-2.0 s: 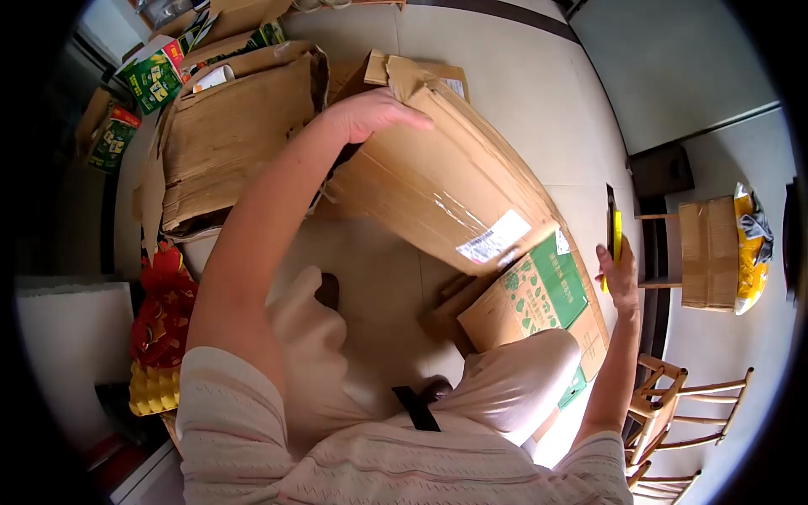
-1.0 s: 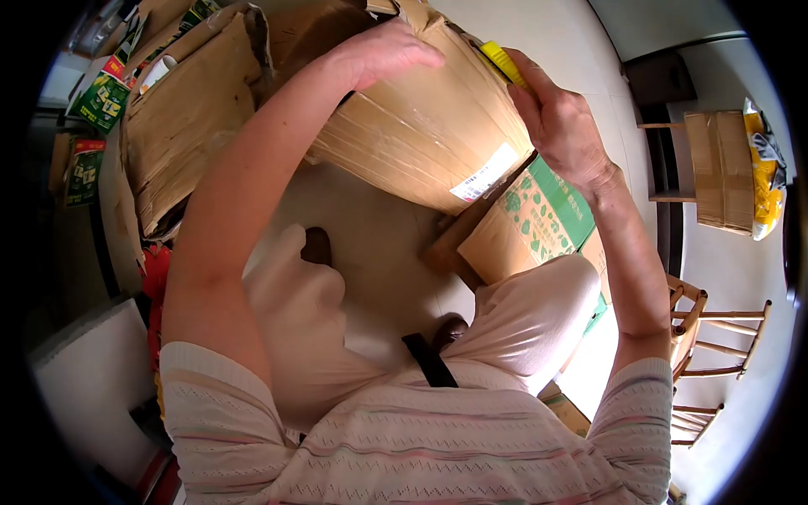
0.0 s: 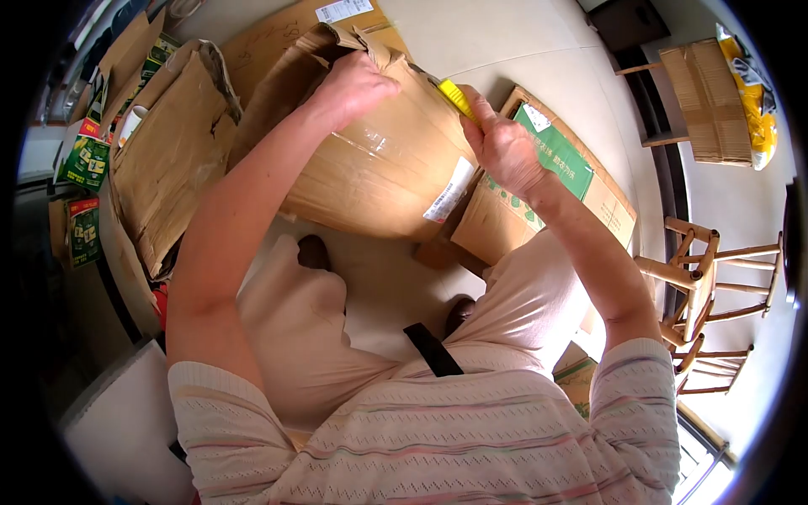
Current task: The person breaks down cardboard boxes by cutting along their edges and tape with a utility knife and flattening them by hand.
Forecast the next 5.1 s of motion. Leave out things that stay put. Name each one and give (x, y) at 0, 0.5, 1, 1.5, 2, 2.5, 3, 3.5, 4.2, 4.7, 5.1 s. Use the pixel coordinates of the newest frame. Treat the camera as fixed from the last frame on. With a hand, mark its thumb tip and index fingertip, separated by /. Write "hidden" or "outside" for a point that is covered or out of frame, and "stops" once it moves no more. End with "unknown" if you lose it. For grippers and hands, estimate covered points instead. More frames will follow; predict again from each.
yellow utility knife: (457, 98) (465, 131) (485, 165) (440, 107) (455, 140) (446, 182) (463, 189) (520, 113) (406, 68) (467, 102) (519, 103)
worn brown cardboard box with white label: (372, 151) (374, 160) (351, 142) (353, 146) (364, 149) (353, 149) (331, 97) (310, 112) (326, 145) (345, 133) (386, 110)
left hand: (396, 86)/(372, 96) (405, 108)/(385, 111) (373, 86)/(366, 84) (382, 87)/(368, 83) (400, 106)/(392, 100) (391, 112)/(376, 103) (307, 21)/outside (325, 59)/(336, 42) (369, 116)/(361, 104) (380, 131)/(359, 115) (296, 105)/(298, 83)
right hand: (466, 123)/(464, 89) (469, 155)/(474, 122) (489, 187)/(491, 158) (446, 132)/(448, 98) (453, 161)/(463, 130) (448, 200)/(454, 175) (461, 205)/(471, 189) (507, 143)/(518, 140) (405, 104)/(408, 64) (439, 73)/(446, 62) (497, 75)/(504, 77)

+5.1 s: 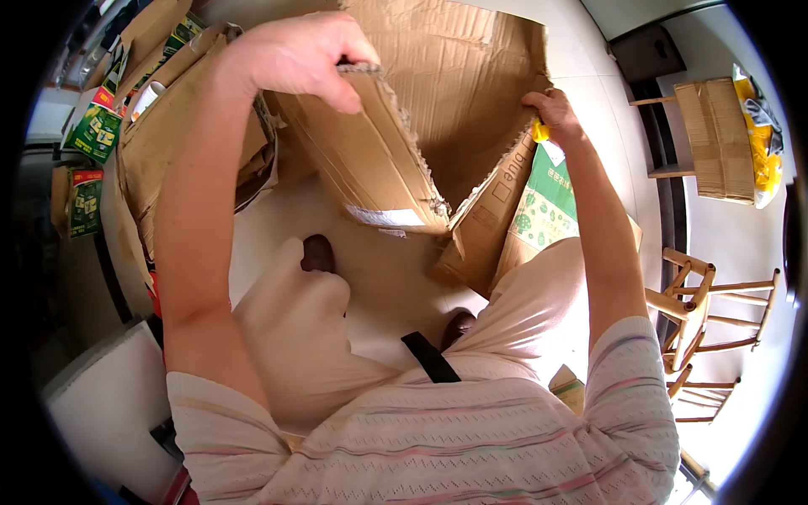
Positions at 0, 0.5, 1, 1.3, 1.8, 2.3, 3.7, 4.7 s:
yellow utility knife: (540, 128) (697, 238) (766, 343) hidden (729, 289) (568, 145) (576, 347) (598, 330)
worn brown cardboard box with white label: (417, 120) (419, 106) (665, 170) (723, 286) (684, 300) (573, 233) (553, 241) (537, 232)
left hand: (336, 104)/(340, 82) outside outside (429, 16)/(443, 10) (511, 117)/(515, 111) (593, 193)/(549, 161) (522, 207)/(519, 196) (484, 185)/(481, 176)
right hand: (523, 98)/(529, 100) (601, 87)/(593, 79) (775, 217)/(771, 207) unknown

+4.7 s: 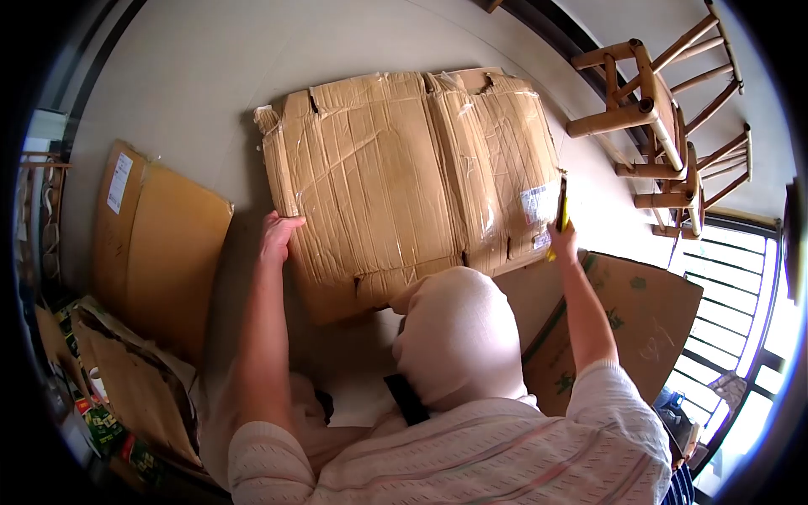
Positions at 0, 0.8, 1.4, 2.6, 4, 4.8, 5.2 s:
yellow utility knife: (561, 215) (560, 165) (462, 177) (498, 175) (99, 336) (139, 341) (155, 349)
worn brown cardboard box with white label: (410, 183) (423, 185) (398, 179) (209, 375) stops
flat brown taped cardboard box: (139, 398) (139, 398) (139, 398) (149, 459) (181, 392) (214, 406) (210, 411)
left hand: (303, 218)/(296, 210) (308, 220)/(298, 212) (318, 216)/(292, 210) (100, 420)/(94, 417) (114, 364)/(102, 352) (145, 395)/(137, 359) (140, 388)/(147, 368)
right hand: (546, 224)/(556, 224) (548, 182)/(556, 167) (470, 192)/(462, 167) (489, 193)/(475, 162) (82, 350)/(97, 323) (136, 369)/(133, 319) (148, 353)/(135, 332)

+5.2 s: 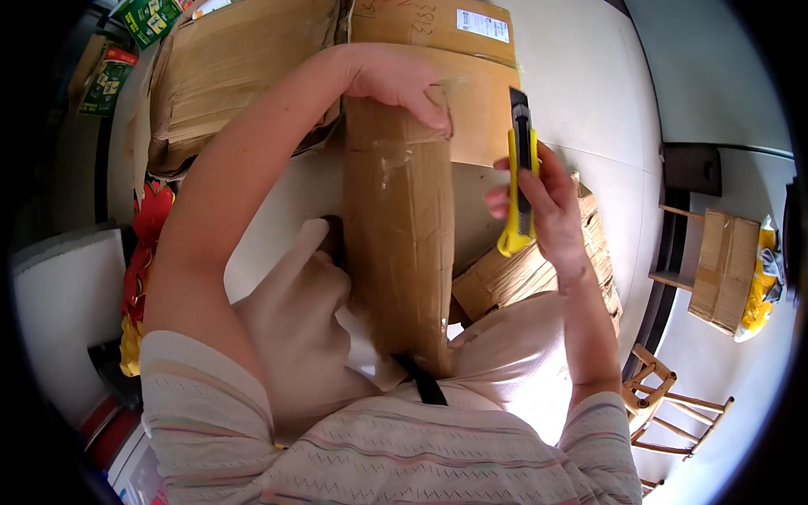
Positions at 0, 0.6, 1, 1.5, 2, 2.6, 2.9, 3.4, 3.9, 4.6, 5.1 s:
yellow utility knife: (520, 177) (439, 202) (438, 197) (432, 211) (448, 267) (474, 292) (457, 226) (449, 279) (447, 295) (464, 293) (456, 298)
flat brown taped cardboard box: (399, 227) (354, 237) (355, 237) (361, 249) (375, 258) (373, 250) (376, 245) (379, 247) (380, 251) (369, 259) (363, 259)
left hand: (448, 131)/(450, 136) (373, 142)/(379, 141) (366, 143)/(385, 136) (375, 149)/(389, 149) (398, 183)/(412, 185) (394, 158)/(402, 158) (385, 136)/(400, 138) (387, 146)/(400, 148) (404, 161)/(414, 161) (373, 209)/(384, 209) (366, 206)/(381, 206)
right hand: (524, 171)/(516, 139) (445, 201)/(422, 166) (447, 196)/(421, 161) (443, 216)/(412, 183) (453, 272)/(440, 232) (485, 300)/(467, 260) (464, 220)/(440, 184) (457, 275)/(429, 240) (456, 299)/(437, 262) (463, 294)/(444, 259) (459, 313)/(447, 263)

